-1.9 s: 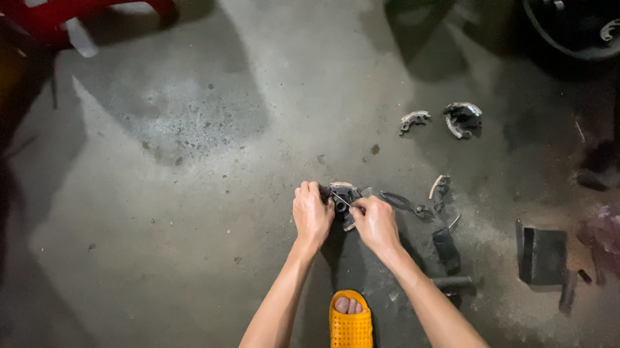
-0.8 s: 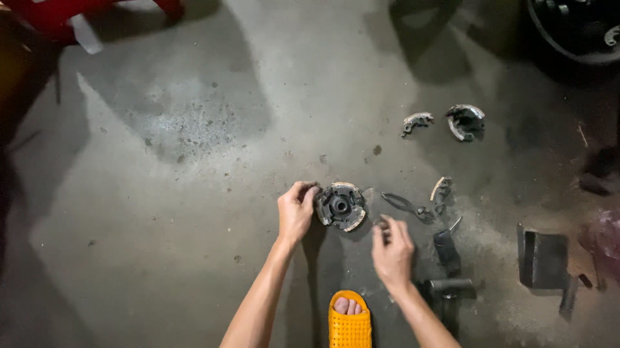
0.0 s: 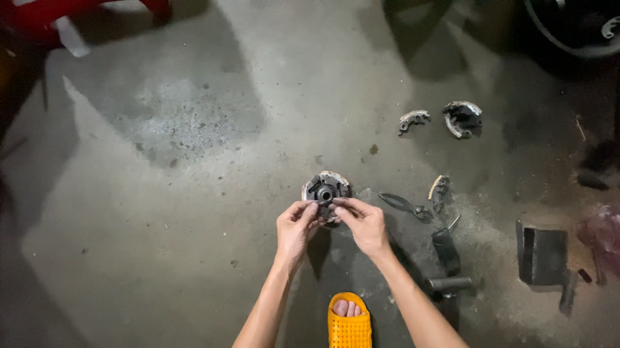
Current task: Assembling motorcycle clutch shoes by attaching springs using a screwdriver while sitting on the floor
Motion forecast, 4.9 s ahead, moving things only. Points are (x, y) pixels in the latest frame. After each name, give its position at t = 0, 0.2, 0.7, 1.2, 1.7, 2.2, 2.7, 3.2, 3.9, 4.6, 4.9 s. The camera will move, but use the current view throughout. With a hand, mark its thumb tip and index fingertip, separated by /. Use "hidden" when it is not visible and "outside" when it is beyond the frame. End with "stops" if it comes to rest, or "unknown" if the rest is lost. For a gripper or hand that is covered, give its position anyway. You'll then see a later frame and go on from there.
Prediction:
round clutch assembly: (325, 196) (325, 196) (325, 196) (325, 196) (325, 196) (332, 177) (334, 179) (331, 182) (323, 182) stops
left hand: (314, 205)/(315, 204) (322, 212)/(323, 209) (325, 222)/(330, 216) (313, 209)/(313, 205) (322, 216)/(324, 212) (327, 208)/(327, 205) (329, 207)/(328, 207) (327, 208)/(327, 207) (327, 216)/(329, 204) stops
right hand: (336, 212)/(334, 202) (331, 212)/(331, 205) (340, 212)/(337, 210) (362, 211)/(360, 208) (360, 201)/(360, 187) (362, 207)/(360, 201) (345, 206)/(354, 197) (341, 205)/(351, 187) (351, 195)/(345, 169) (357, 206)/(355, 197) (350, 196)/(349, 189)

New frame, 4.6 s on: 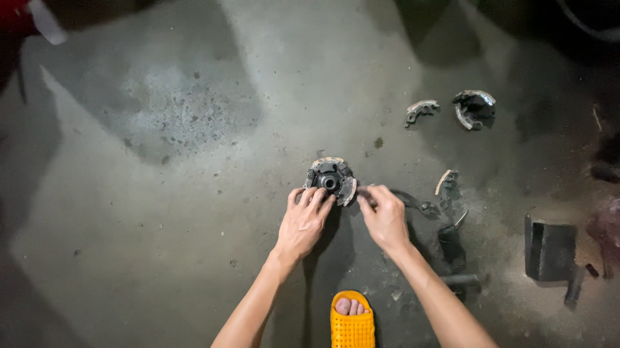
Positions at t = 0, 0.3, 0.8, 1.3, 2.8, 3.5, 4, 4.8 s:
dark pliers: (417, 204) (417, 204) (417, 204) (417, 204) (402, 196) (389, 218) (370, 212) (405, 175)
right hand: (360, 200)/(358, 191) (352, 191)/(352, 183) (345, 193)/(345, 190) (339, 186)/(343, 188) (408, 219)/(412, 194) (405, 218)/(400, 204) (351, 211)/(350, 207) (387, 183)/(398, 192)

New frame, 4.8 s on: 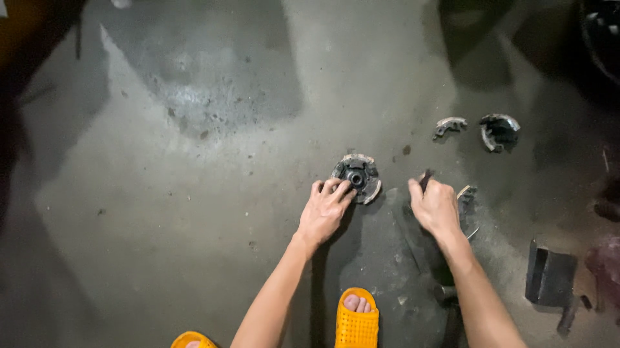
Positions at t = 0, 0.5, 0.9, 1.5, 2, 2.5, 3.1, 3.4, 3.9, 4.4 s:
round clutch assembly: (356, 179) (356, 171) (352, 173) (353, 178) (351, 178) (351, 180) (359, 202) (360, 203) (361, 201) (361, 206)
thin metal screwdriver: hidden hidden hidden hidden hidden (402, 200) (379, 201) (367, 201) (368, 200) (357, 214)
dark pliers: (426, 182) (432, 195) (455, 190) stops
left hand: (346, 200)/(354, 193) (341, 197)/(355, 181) (342, 202)/(347, 149) (329, 199)/(324, 176) (335, 199)/(327, 172) (346, 211)/(338, 154) (348, 212)/(333, 177) (350, 212)/(346, 181) stops
right hand: (408, 186)/(416, 197) (393, 227)/(401, 222) (404, 203)/(403, 197) (390, 195)/(388, 190) (383, 193)/(381, 188) (399, 208)/(397, 202) (376, 196)/(379, 200) (380, 205)/(382, 209) (375, 199)/(381, 204) (368, 224)/(366, 227)

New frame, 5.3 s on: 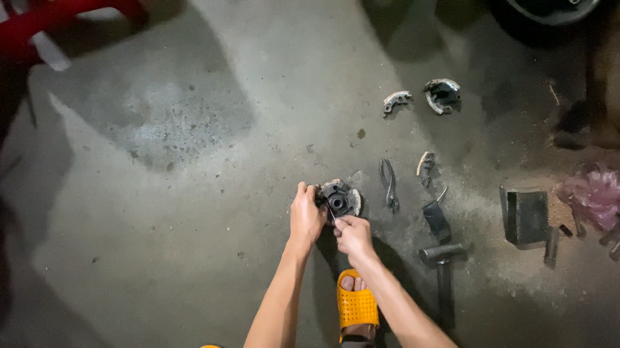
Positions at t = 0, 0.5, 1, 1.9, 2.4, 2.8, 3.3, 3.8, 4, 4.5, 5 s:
round clutch assembly: (338, 202) (332, 202) (324, 217) (324, 193) (326, 191) (328, 190) (321, 180) stops
thin metal screwdriver: (332, 214) hidden hidden (354, 190) (349, 186) (349, 186) (349, 181) (348, 176) (350, 199) (348, 184) (347, 200)
small clutch spring: hidden hidden hidden hidden hidden hidden hidden (311, 168) (322, 176) (341, 191) (341, 211)
left hand: (322, 209)/(317, 195) (322, 210)/(319, 197) (319, 204)/(317, 202) (315, 184)/(310, 168) (339, 213)/(331, 190) (341, 209)/(335, 187) (307, 200)/(305, 193) (317, 180)/(311, 168) (321, 186)/(315, 178) (330, 207)/(338, 194) (335, 217)/(340, 211)
right hand: (340, 220)/(334, 222) (345, 218)/(341, 221) (307, 197)/(317, 202) (372, 192)/(372, 191) (358, 181)/(358, 184) (360, 183)/(358, 183) (370, 180)/(366, 181) (351, 186)/(348, 185) (334, 185)/(332, 177) (344, 201)/(341, 196) (347, 216)/(345, 218)

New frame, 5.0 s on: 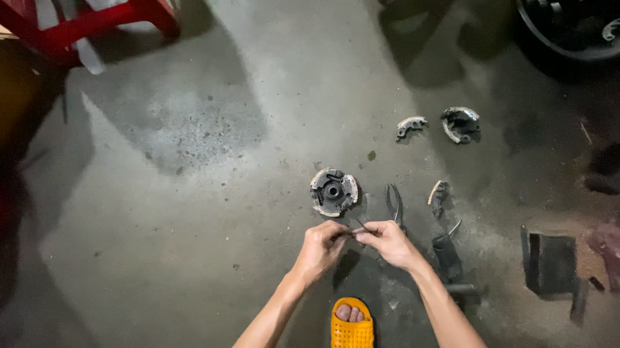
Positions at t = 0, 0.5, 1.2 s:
thin metal screwdriver: (359, 222) (354, 227) (378, 211)
left hand: (344, 239)/(350, 233) (343, 247)/(348, 240) (339, 223)/(338, 217)
right hand: (357, 239)/(355, 241) (359, 246)/(358, 250) (375, 224)/(370, 226)

